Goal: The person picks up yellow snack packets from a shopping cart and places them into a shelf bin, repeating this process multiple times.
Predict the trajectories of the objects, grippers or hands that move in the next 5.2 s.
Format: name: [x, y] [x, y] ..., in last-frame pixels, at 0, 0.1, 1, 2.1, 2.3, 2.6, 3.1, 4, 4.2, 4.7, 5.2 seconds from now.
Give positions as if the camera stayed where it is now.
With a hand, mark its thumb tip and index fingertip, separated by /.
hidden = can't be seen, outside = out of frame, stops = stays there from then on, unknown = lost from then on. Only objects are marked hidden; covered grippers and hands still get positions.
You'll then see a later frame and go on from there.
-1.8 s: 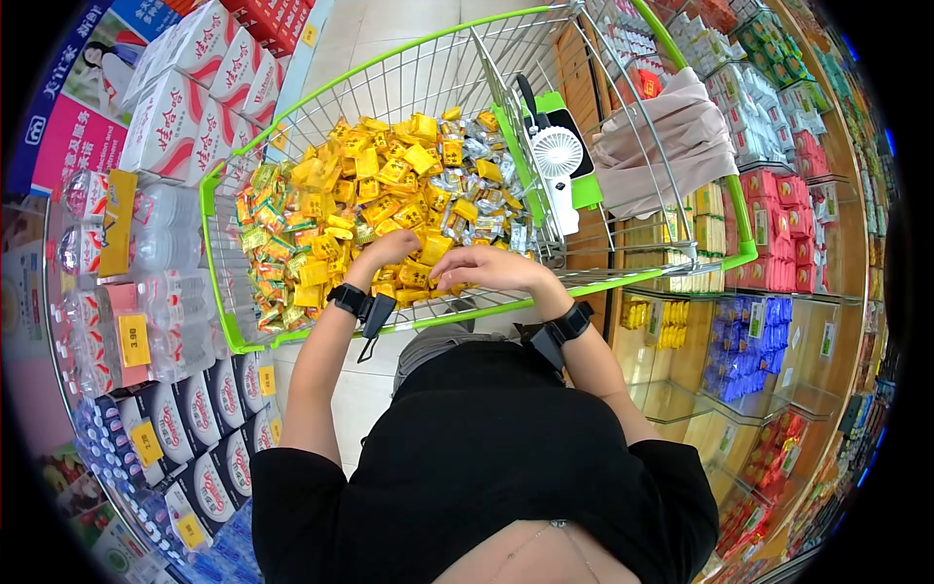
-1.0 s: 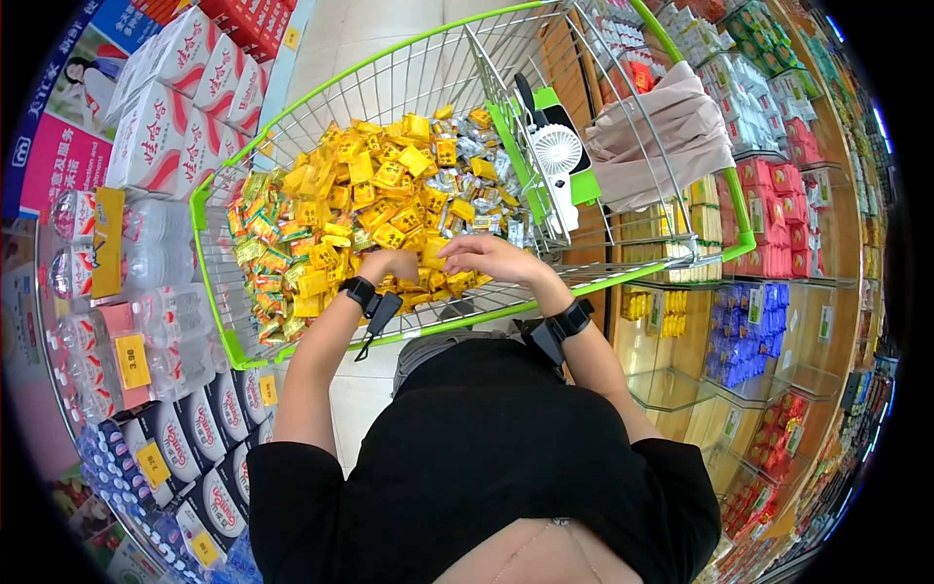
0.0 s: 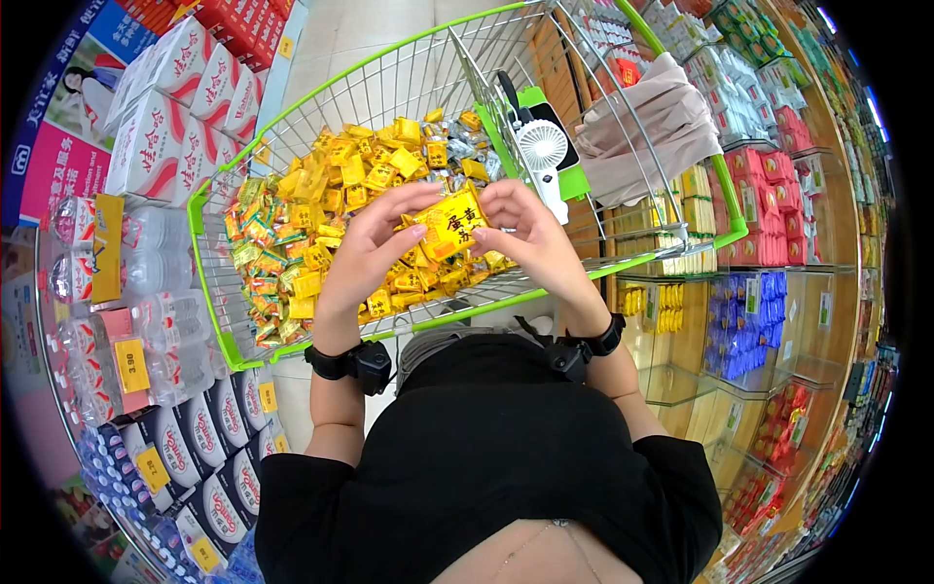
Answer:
yellow snack packet: [451, 223] [459, 226] [502, 227] [535, 209] [537, 205] [535, 205] [547, 209] [576, 231] [584, 246] [657, 280] [705, 322]
yellow snack packet: hidden hidden hidden [413, 216] [401, 188] [436, 175] [480, 184] [533, 207] [560, 221] [657, 254] [714, 306]
left hand: [424, 226]/[440, 198] [430, 229]/[441, 189] [434, 216]/[437, 207] [410, 228]/[414, 211] [398, 196]/[401, 176] [402, 175]/[412, 159] [450, 196]/[446, 147] [518, 239]/[508, 178] [540, 254]/[538, 202] [640, 313]/[654, 255] [694, 331]/[710, 287]
right hand: [476, 233]/[481, 204] [486, 229]/[491, 202] [533, 226]/[536, 201] [565, 210]/[569, 188] [570, 204]/[573, 182] [568, 205]/[571, 182] [579, 213]/[583, 186] [600, 245]/[602, 213] [608, 260]/[614, 230] [664, 286]/[673, 275] [706, 342]/[731, 303]

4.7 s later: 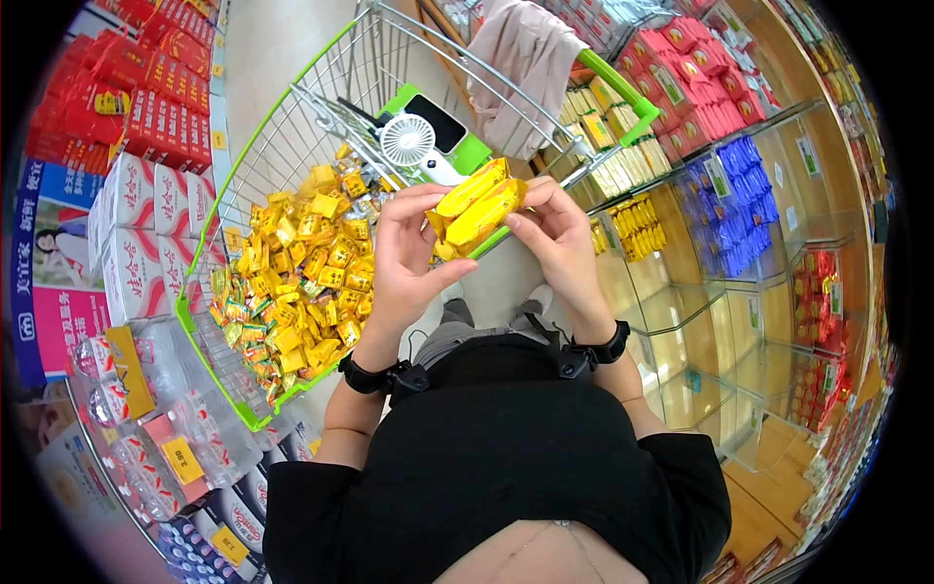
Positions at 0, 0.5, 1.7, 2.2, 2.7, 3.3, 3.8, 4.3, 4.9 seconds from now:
yellow snack packet: [483, 216] [605, 231] [738, 266] [698, 243] [651, 256] [624, 264] [624, 260] [630, 260] [623, 255]
yellow snack packet: [467, 191] [603, 208] [739, 258] [701, 241] [653, 253] [627, 261] [626, 259] stops
left hand: [473, 258]/[441, 197] [593, 247]/[587, 190] [726, 264]/[740, 245] [693, 241]/[705, 227] [649, 252]/[653, 243] [620, 255]/[622, 249] [631, 259]/[630, 247] [639, 261]/[638, 257] [621, 263]/[616, 267]
right hand: [510, 217]/[516, 200] [622, 253]/[637, 195] [738, 284]/[754, 266] [699, 259]/[708, 248] [654, 265]/[658, 259] [625, 270]/[627, 265] [622, 266]/[625, 266] [628, 260]/[628, 262] [630, 262]/[628, 261]

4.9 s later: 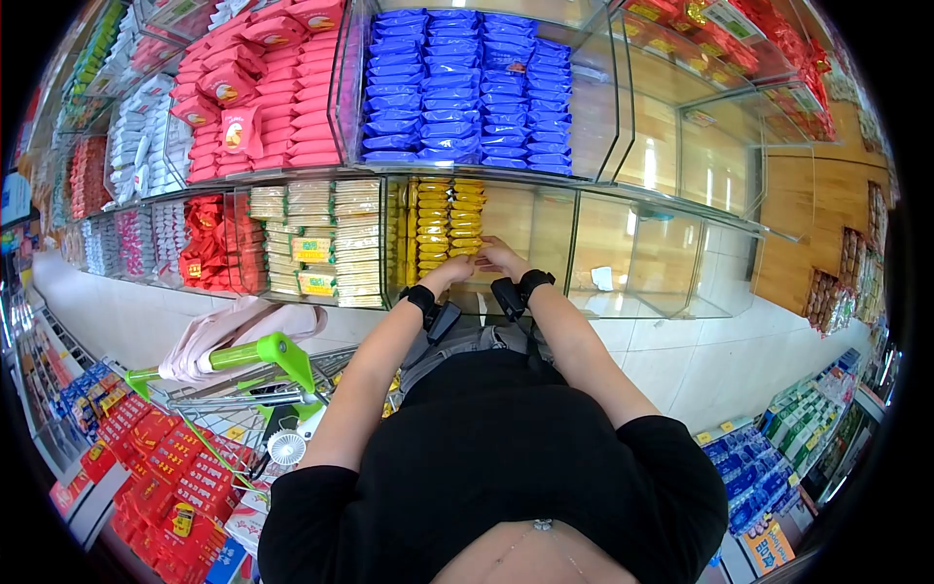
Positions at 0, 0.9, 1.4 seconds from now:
right hand: [475, 248]/[478, 236] [481, 246]/[479, 234] [475, 218]/[472, 199]

